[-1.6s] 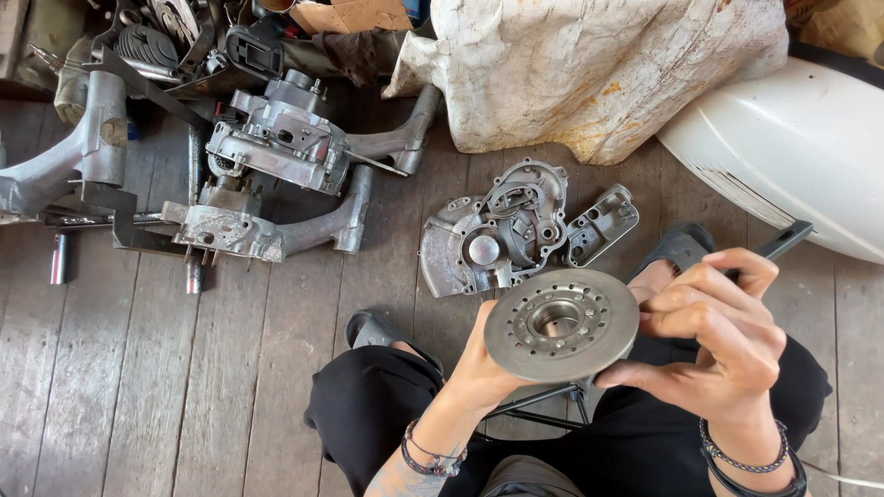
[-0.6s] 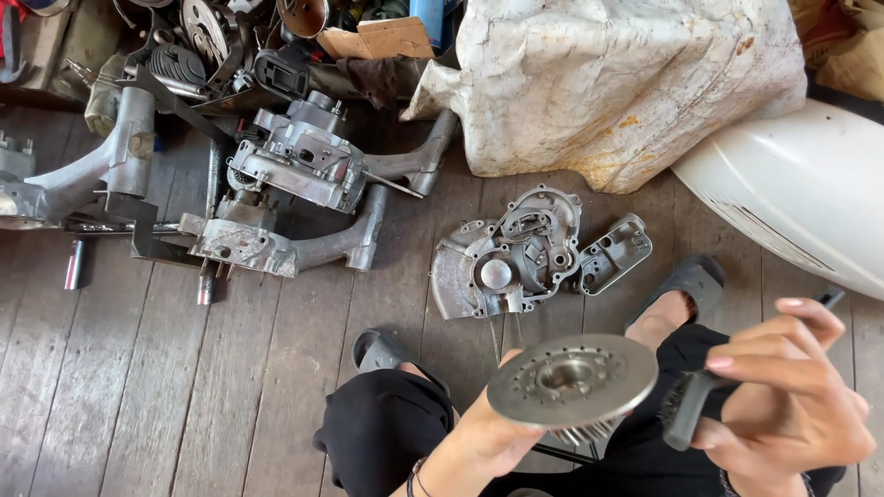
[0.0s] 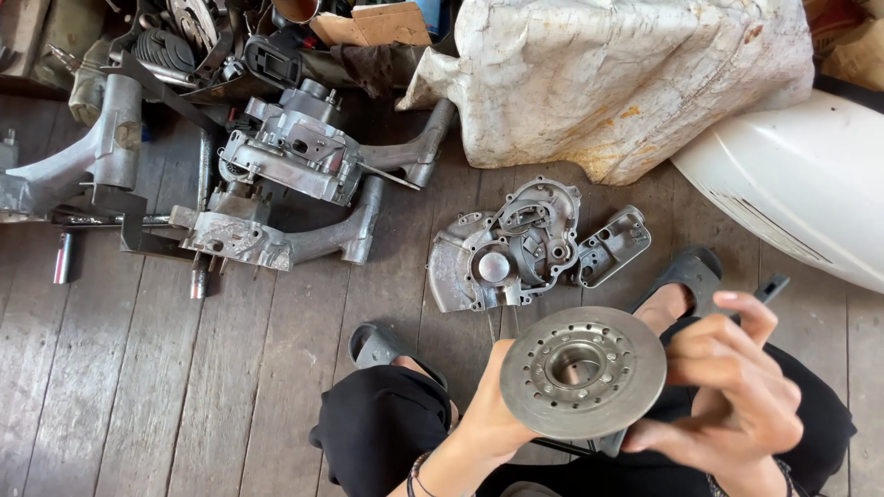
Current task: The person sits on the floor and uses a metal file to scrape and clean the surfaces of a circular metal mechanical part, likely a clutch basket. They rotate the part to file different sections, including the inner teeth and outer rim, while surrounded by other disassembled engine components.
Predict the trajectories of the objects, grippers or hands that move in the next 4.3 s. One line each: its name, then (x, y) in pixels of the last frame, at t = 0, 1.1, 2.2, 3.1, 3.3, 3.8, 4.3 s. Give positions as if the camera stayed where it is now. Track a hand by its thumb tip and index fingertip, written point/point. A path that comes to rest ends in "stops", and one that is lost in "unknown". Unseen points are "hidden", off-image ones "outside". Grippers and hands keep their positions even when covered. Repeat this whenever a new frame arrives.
round metal clutch plate with gear: (583, 371) (530, 350) (516, 341) (574, 361) (557, 329) (544, 322) (537, 324)
dark gray wire brush (file-like tool): (704, 348) (659, 315) (628, 339) (670, 312) (599, 357) (574, 352) (614, 328)
left hand: (535, 336)/(572, 294) (547, 364)/(526, 300) (555, 345)/(524, 322) (590, 367)/(587, 325) (576, 352)/(577, 308) (575, 348)/(560, 314) (564, 337)/(551, 293)
right hand: (620, 442)/(660, 374) (588, 367)/(625, 320) (542, 388)/(581, 346) (581, 331)/(626, 304) (521, 406)/(559, 360) (532, 392)/(569, 352) (545, 358)/(583, 328)

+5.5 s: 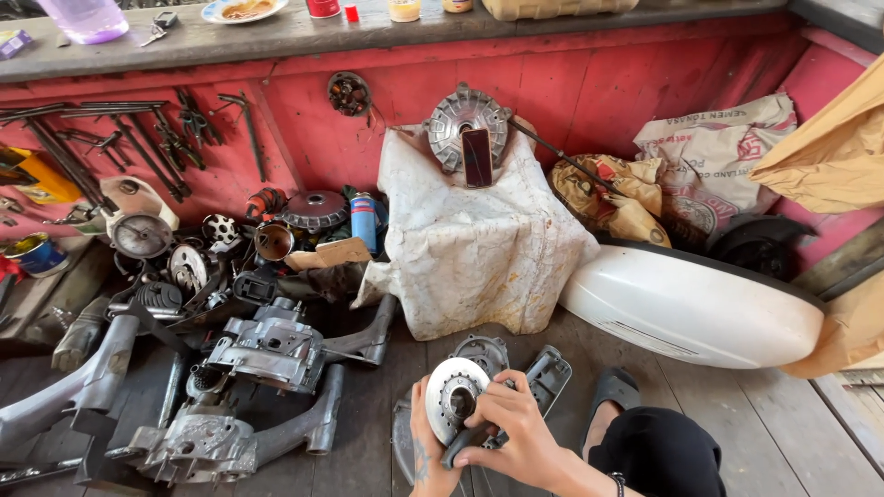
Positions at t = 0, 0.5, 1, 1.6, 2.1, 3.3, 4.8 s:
round metal clutch plate with gear: (459, 400) (456, 403) (450, 405) (448, 405) (453, 405) (469, 412) (484, 399)
dark gray wire brush (file-like tool): (478, 425) (509, 390) (517, 384) (538, 365) (527, 385) (537, 366) (514, 402)
left hand: (486, 411)/(457, 404) (480, 413)/(451, 387) (476, 414)/(443, 391) (474, 399)/(439, 381) (474, 395)/(440, 378) (487, 406)/(458, 388) (500, 416)/(483, 382)
right hand: (454, 458)/(477, 431) (470, 436)/(493, 402) (479, 427)/(501, 396) (495, 391)/(518, 373) (478, 436)/(503, 406) (501, 395)/(519, 372) (469, 453)/(491, 419)

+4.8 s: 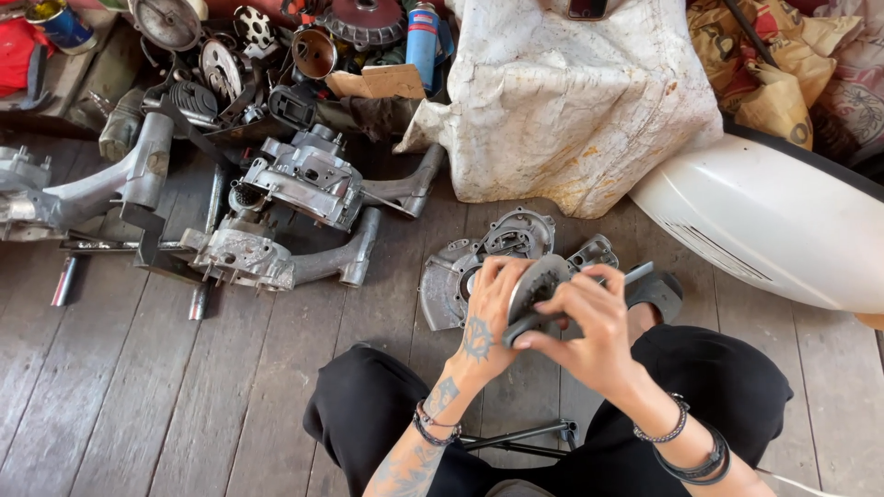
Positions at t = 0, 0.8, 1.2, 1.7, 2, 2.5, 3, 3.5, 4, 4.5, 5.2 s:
round metal clutch plate with gear: (539, 293) (518, 282) (506, 279) (506, 279) (507, 281) (509, 281) (505, 279) (501, 279) (503, 281) (490, 278) (517, 297)
dark gray wire brush (file-like tool): (573, 304) (549, 320) (549, 322) (551, 319) (550, 328) (548, 330) (544, 327) (546, 326) (553, 324) (561, 316) (578, 289)
left hand: (555, 316)/(541, 273) (543, 321)/(507, 264) (523, 286)/(496, 260) (526, 286)/(498, 261) (528, 297)/(494, 262) (529, 285)/(502, 261) (520, 281)/(498, 260) (518, 295)/(471, 248) (517, 304)/(488, 263) (516, 302)/(489, 261) (527, 312)/(513, 273)
right hand: (509, 342)/(540, 314) (514, 330)/(537, 318) (523, 320)/(530, 322) (524, 311)/(537, 324) (516, 325)/(533, 337) (514, 326)/(535, 343) (517, 323)/(534, 341) (514, 325)/(535, 338) (519, 325)/(541, 335) (535, 317)/(556, 326) (560, 275)/(574, 296)

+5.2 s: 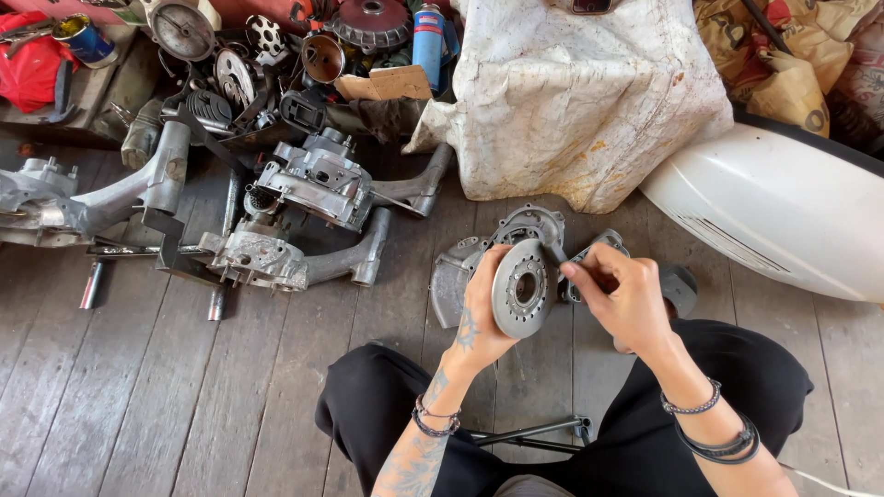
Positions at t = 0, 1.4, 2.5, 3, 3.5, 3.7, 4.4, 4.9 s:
round metal clutch plate with gear: (524, 289) (539, 317) (537, 317) (539, 317) (540, 322) (547, 328) (541, 322) (537, 308)
dark gray wire brush (file-like tool): (586, 280) (604, 264) (597, 275) (596, 274) (596, 280) (603, 276) (598, 279) (588, 290)
left hand: (535, 303)/(520, 265) (550, 337)/(550, 295) (549, 330)/(547, 299) (551, 327)/(550, 301) (553, 331)/(553, 310) (558, 338)/(554, 316) (555, 329)/(549, 307) (551, 321)/(544, 292)
right hand: (567, 267)/(582, 287) (567, 290)/(578, 275) (558, 303)/(574, 288) (557, 305)/(572, 290) (558, 311)/(574, 297) (563, 307)/(579, 293) (553, 309)/(571, 297) (539, 325)/(556, 311)

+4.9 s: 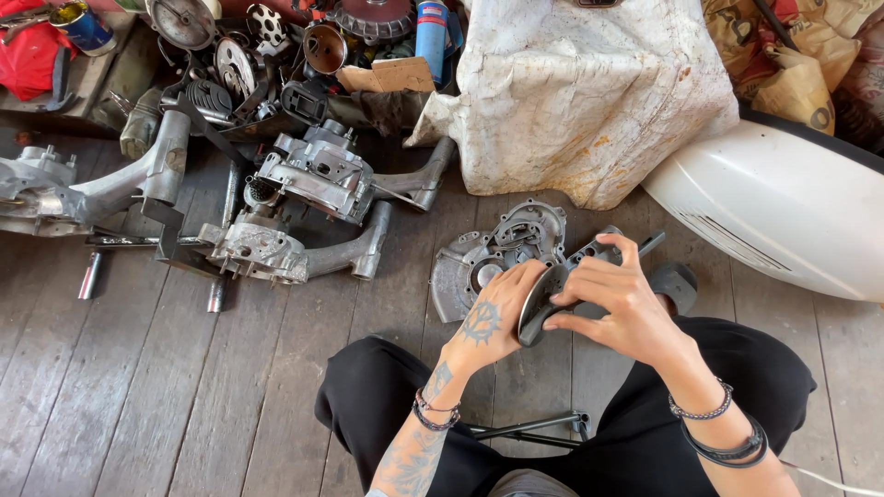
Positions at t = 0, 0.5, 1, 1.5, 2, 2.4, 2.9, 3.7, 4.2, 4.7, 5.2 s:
round metal clutch plate with gear: (541, 304) (535, 290) (522, 284) (524, 287) (535, 295) (535, 294) (535, 298) (541, 300) stops
dark gray wire brush (file-like tool): (593, 287) (584, 294) (613, 274) (618, 273) (614, 274) (615, 278) (597, 280) (591, 283) (591, 280) (581, 298) (576, 309)
left hand: (555, 317)/(548, 289) (533, 318)/(538, 260) (533, 310)/(510, 254) (541, 308)/(517, 263) (555, 306)/(527, 269) (550, 294)/(523, 274) (549, 295)/(528, 273) (559, 305)/(543, 262) (556, 310)/(551, 266) (559, 300)/(557, 266) (556, 299)/(562, 267)
right hand: (543, 321)/(560, 308) (536, 331)/(557, 317) (563, 308)/(583, 293) (576, 295)/(592, 280) (585, 268)/(599, 273) (586, 264)/(594, 270) (571, 271)/(585, 285) (567, 273)/(592, 286) (567, 273)/(587, 286) (550, 296)/(573, 304) (544, 303)/(568, 312)

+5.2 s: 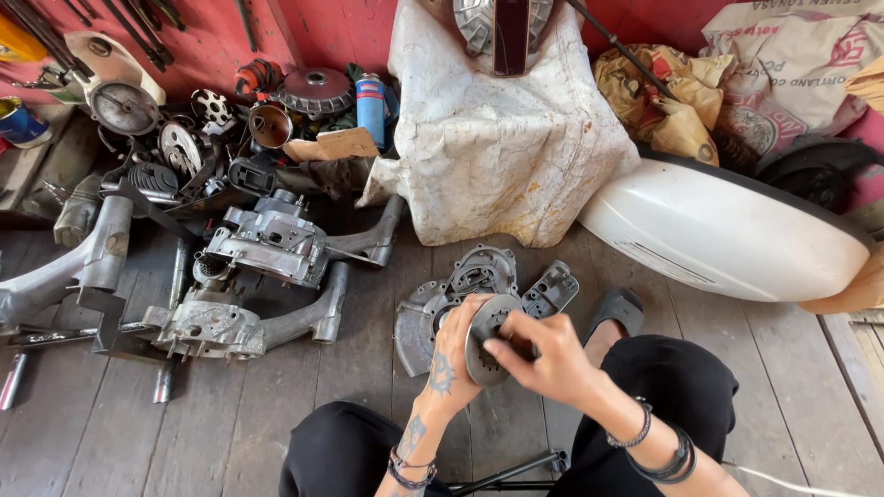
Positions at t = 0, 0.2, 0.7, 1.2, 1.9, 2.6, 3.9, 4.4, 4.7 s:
round metal clutch plate with gear: (490, 338) (490, 345) (491, 332) (494, 345) (476, 326) (471, 323) (474, 340) (531, 288) (527, 303)
dark gray wire brush (file-like tool): (518, 344) (525, 322) (515, 349) (524, 324) (505, 350) (507, 349) (564, 312) (600, 269) (597, 276)
left hand: (500, 337)/(501, 306) (504, 344)/(492, 305) (498, 336)/(489, 304) (501, 344)/(496, 316) (497, 332)/(468, 307) (486, 335)/(459, 300) (502, 338)/(468, 304) (458, 271)/(470, 249) (505, 275)/(497, 291)
right hand: (488, 343)/(511, 348) (500, 323)/(519, 330) (484, 346)/(505, 349) (500, 327)/(519, 332) (484, 353)/(506, 354) (489, 346)/(503, 353) (544, 310)/(531, 305) (572, 258)/(562, 269) (564, 268)/(546, 283)

